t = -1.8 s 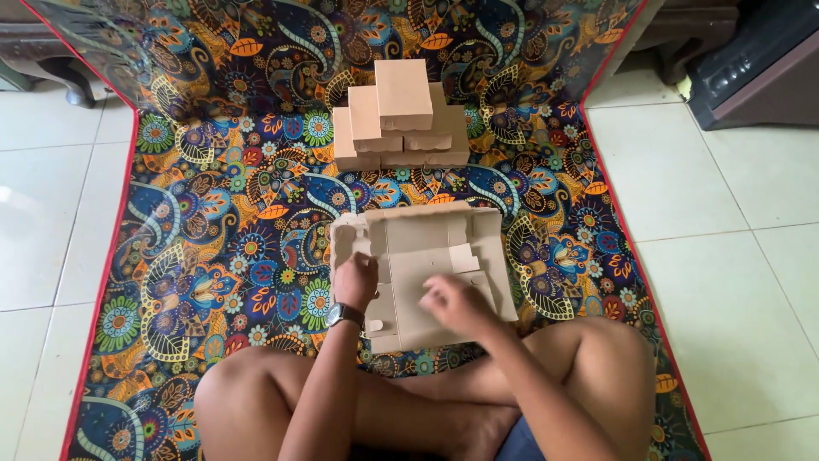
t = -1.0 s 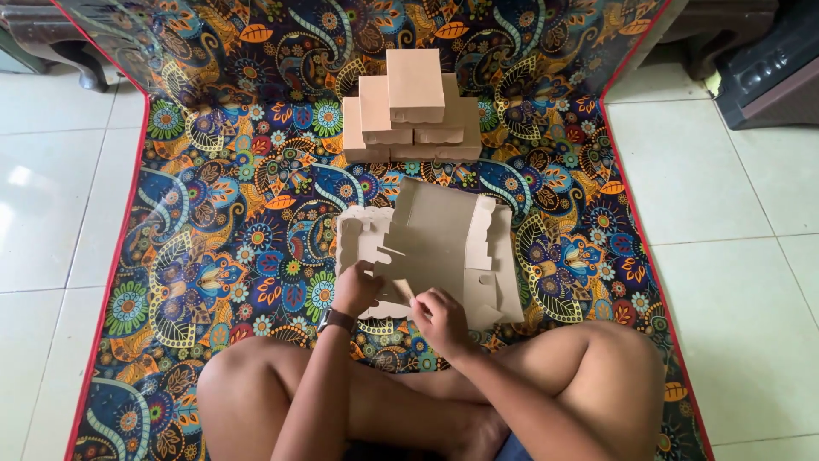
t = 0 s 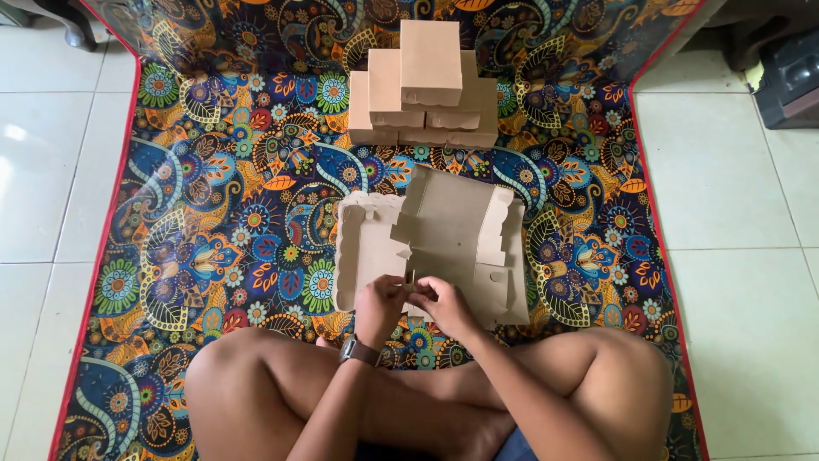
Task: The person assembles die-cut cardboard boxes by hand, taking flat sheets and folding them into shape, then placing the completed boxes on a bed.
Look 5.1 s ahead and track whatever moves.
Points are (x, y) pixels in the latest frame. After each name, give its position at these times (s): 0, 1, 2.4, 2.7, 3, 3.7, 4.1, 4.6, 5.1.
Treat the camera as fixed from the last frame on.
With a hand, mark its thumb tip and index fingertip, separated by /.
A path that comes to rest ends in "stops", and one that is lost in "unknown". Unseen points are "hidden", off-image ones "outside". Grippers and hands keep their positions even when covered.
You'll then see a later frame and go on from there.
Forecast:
brown die-cut cardboard box: (452, 246) (433, 232) (425, 232) (426, 231) (432, 240) (467, 238) (474, 244) (444, 250) (440, 255)
left hand: (402, 291)/(402, 285) (398, 279)/(385, 256) (428, 286)/(437, 276) (432, 289)/(441, 271) (390, 263)/(347, 243) (467, 322)/(460, 276) (438, 298)/(431, 277) (409, 267)/(398, 266) (388, 267)/(392, 268)
right hand: (405, 297)/(411, 289) (472, 281)/(483, 267) (440, 292)/(442, 275) (436, 279)/(452, 260) (461, 283)/(470, 250) (453, 253)/(473, 231) (471, 251)/(472, 240) (414, 274)/(418, 271) (414, 273)/(414, 274)

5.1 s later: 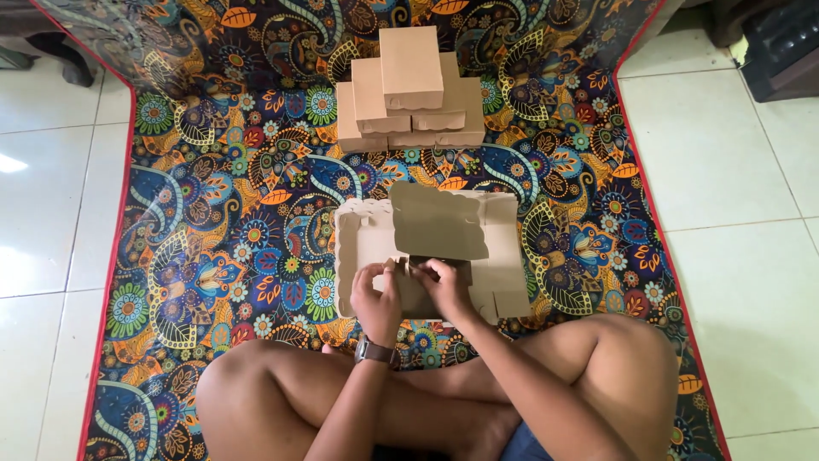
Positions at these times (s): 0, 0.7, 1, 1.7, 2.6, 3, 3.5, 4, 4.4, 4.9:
brown die-cut cardboard box: (436, 252) (433, 251) (430, 252) (432, 254) (425, 260) (427, 261) (426, 262) (384, 271) (369, 276) (372, 274)
left hand: (385, 268)/(389, 268) (395, 282)/(394, 285) (394, 279)/(395, 285) (393, 271)/(397, 277) (389, 272)/(388, 278) (393, 270)/(387, 270) (387, 275)/(392, 272) (427, 272)/(407, 271) (398, 275)/(394, 269) (407, 265)/(392, 268)
right hand: (412, 273)/(413, 273) (418, 269)/(416, 269) (415, 270)/(414, 270) (411, 282)/(412, 284) (409, 284)/(407, 283) (457, 266)/(479, 254) (454, 293)/(472, 289) (432, 290)/(434, 291) (428, 297)/(429, 293) (430, 297)/(434, 304)

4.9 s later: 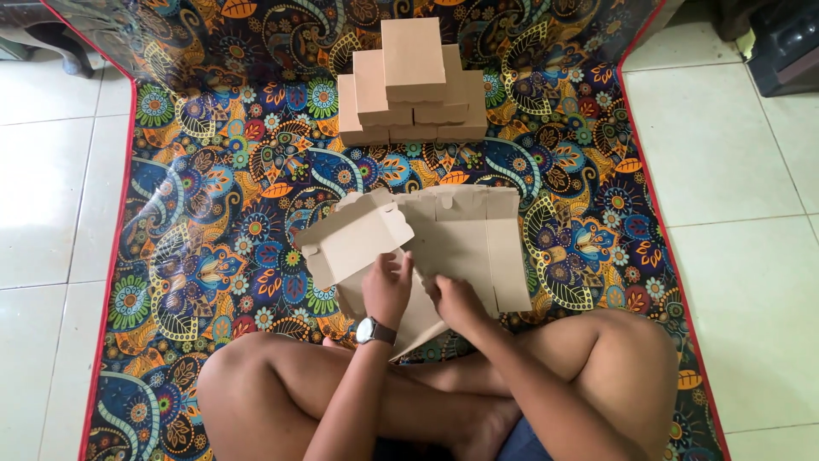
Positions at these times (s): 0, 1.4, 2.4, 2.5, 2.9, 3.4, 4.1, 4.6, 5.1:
brown die-cut cardboard box: (374, 266) (391, 258) (393, 259) (396, 259) (429, 245) (437, 240) (464, 238) (474, 242) (474, 240)
left hand: (409, 256)/(394, 260) (419, 276)/(416, 258) (422, 279)/(426, 253) (423, 280)/(429, 253) (391, 261)/(380, 239) (398, 267)/(390, 240) (431, 273)/(419, 248) (440, 275)/(439, 264) (437, 274)/(438, 266)
right hand: (431, 288)/(436, 295) (432, 271)/(432, 277) (428, 271)/(431, 270) (426, 269)/(435, 263) (455, 250)/(461, 248) (470, 245)/(479, 245) (445, 250)/(449, 253) (468, 231)/(472, 235) (469, 226)/(473, 231)

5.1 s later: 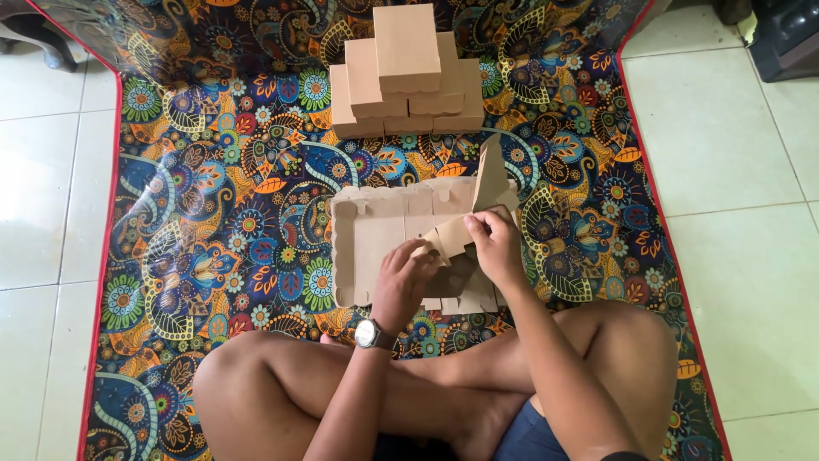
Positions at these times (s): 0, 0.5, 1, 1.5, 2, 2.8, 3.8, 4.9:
brown die-cut cardboard box: (471, 233) (459, 230) (443, 230) (444, 230) (436, 230) (433, 228) (413, 233) (440, 251)
left hand: (434, 268)/(434, 260) (421, 259)/(419, 251) (409, 254)/(407, 256) (408, 254)/(411, 251) (404, 253)/(404, 250) (410, 253)/(397, 232) (379, 249)/(373, 229) (397, 245)/(397, 239)
right hand: (466, 219)/(470, 224) (446, 229)/(449, 235) (419, 250)/(416, 252) (414, 253)/(412, 253) (418, 262)/(415, 253) (426, 257)/(417, 250) (480, 231)/(481, 212) (425, 249)/(424, 266)

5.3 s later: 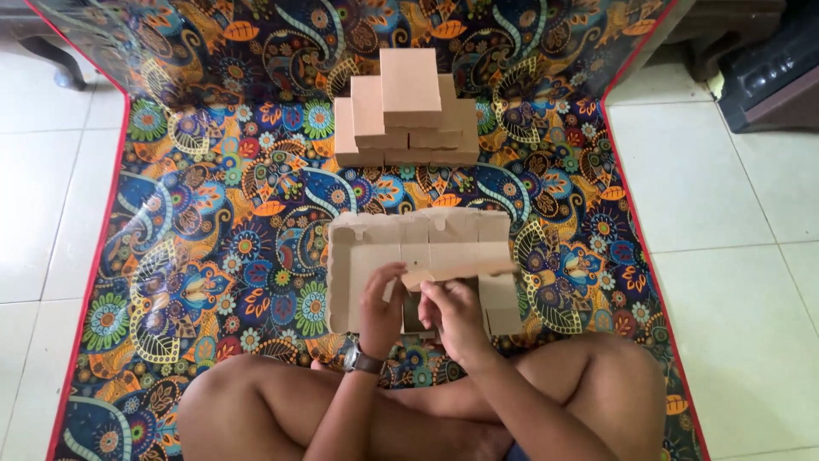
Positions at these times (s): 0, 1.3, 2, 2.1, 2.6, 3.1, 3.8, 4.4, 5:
brown die-cut cardboard box: (448, 289) (450, 279) (443, 290) (431, 290) (411, 278) (393, 278) (384, 276) stops
left hand: (404, 280)/(409, 274) (418, 284)/(417, 277) (401, 287)/(396, 259) (386, 283)/(383, 258) (366, 273)/(363, 253) (427, 287)/(402, 281) (421, 287)/(423, 284) (421, 287)/(424, 286) (421, 288)/(420, 280)
right hand: (425, 280)/(427, 302) (422, 283)/(424, 283) (427, 282)/(428, 278) (436, 281)/(444, 268) (466, 262)/(482, 237) (448, 268)/(443, 265) (429, 283)/(428, 283) (430, 281)/(427, 282) (429, 283)/(431, 275)

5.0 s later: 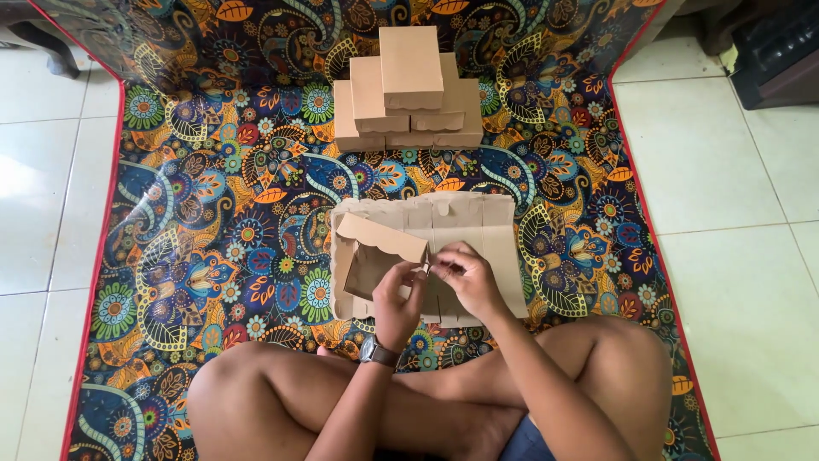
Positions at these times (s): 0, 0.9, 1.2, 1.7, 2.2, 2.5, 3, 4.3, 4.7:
brown die-cut cardboard box: (383, 261) (411, 253) (411, 247) (407, 257) (410, 258) (409, 259) (351, 195) (285, 175) (286, 176)
left hand: (421, 272)/(421, 264) (379, 243)/(368, 200) (368, 245)/(372, 212) (353, 257)/(375, 251) (362, 267)/(381, 257) (369, 261)/(365, 242) (335, 213)/(319, 204) (301, 191)/(275, 181) (303, 192)/(275, 180)
right hand: (429, 267)/(431, 259) (451, 237)/(453, 214) (449, 241)/(449, 212) (456, 260)/(439, 255) (455, 267)/(436, 259) (437, 295)/(433, 258) (459, 252)/(464, 220) (493, 228)/(511, 226) (505, 226)/(528, 222)

